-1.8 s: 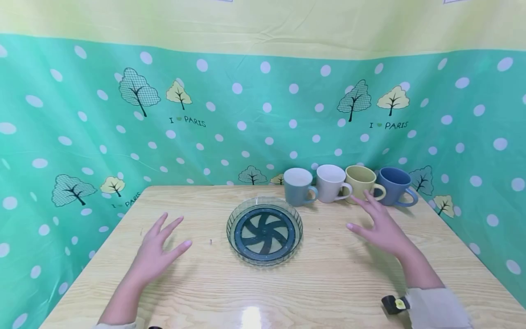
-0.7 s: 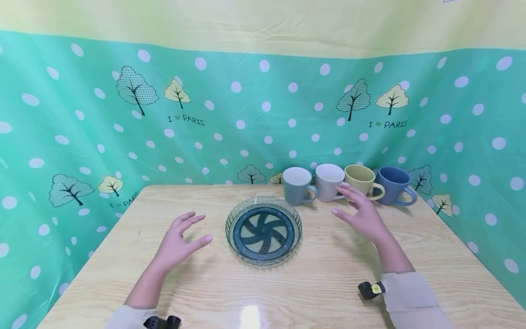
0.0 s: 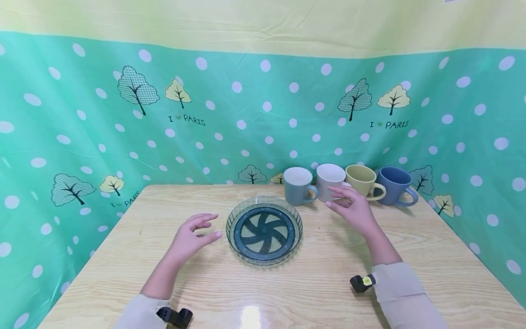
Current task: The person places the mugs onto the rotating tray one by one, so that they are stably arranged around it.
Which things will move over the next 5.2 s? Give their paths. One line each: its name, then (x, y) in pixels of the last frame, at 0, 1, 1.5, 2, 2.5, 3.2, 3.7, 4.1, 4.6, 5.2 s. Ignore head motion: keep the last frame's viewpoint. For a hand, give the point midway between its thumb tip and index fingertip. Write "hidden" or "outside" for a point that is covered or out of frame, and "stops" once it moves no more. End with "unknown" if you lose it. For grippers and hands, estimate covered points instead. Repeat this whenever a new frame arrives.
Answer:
left hand: (214, 225) (219, 221) (220, 220) (222, 223) stops
right hand: (326, 196) (318, 195) stops

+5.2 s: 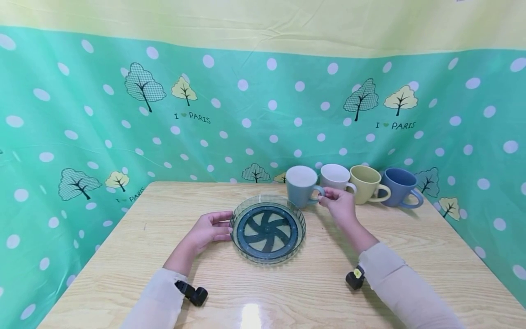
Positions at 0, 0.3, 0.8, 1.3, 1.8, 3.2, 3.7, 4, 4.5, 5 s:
teal mug with white inside: (302, 186) (302, 185) (302, 183) (300, 180) (296, 180) (277, 186) (269, 189) (265, 191) (262, 192) (260, 196)
right hand: (318, 195) (319, 194) (320, 192) (319, 189) (315, 187) (297, 192) (289, 193) (284, 193) (281, 193) (279, 198)

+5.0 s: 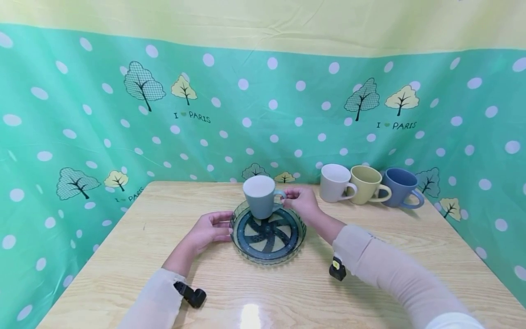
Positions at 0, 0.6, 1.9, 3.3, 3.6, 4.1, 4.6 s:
right hand: (279, 198) (281, 198) (288, 195) (304, 201) (310, 202) (316, 203) (329, 202)

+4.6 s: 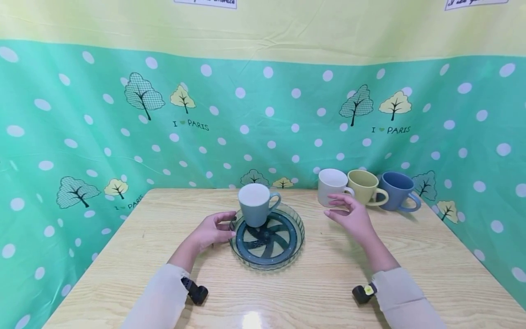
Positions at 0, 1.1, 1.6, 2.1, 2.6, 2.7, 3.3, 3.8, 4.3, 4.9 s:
right hand: (326, 205) (351, 200) (356, 199) (354, 197) (350, 197) (349, 197) (342, 195) stops

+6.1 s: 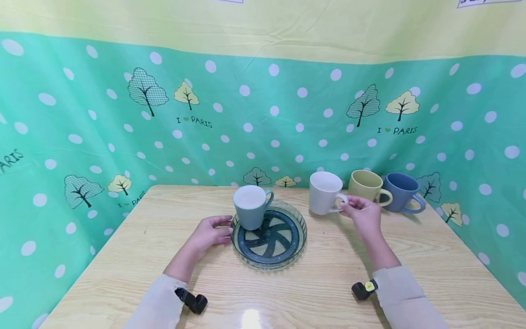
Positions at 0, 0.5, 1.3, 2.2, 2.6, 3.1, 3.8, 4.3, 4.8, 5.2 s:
white mug: (325, 193) (320, 196) (313, 198) (300, 203) (296, 203) (289, 204) (285, 204) (282, 205) stops
right hand: (341, 203) (338, 205) (332, 206) (320, 209) (316, 210) (310, 211) (305, 210) (301, 211) stops

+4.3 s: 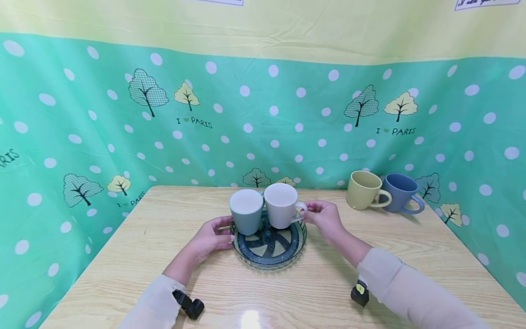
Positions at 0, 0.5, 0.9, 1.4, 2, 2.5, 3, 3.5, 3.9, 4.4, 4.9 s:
right hand: (300, 211) (299, 208) (298, 208) (296, 207) (296, 204) (300, 204) (307, 204) (317, 203) (328, 205) (341, 207) (353, 208)

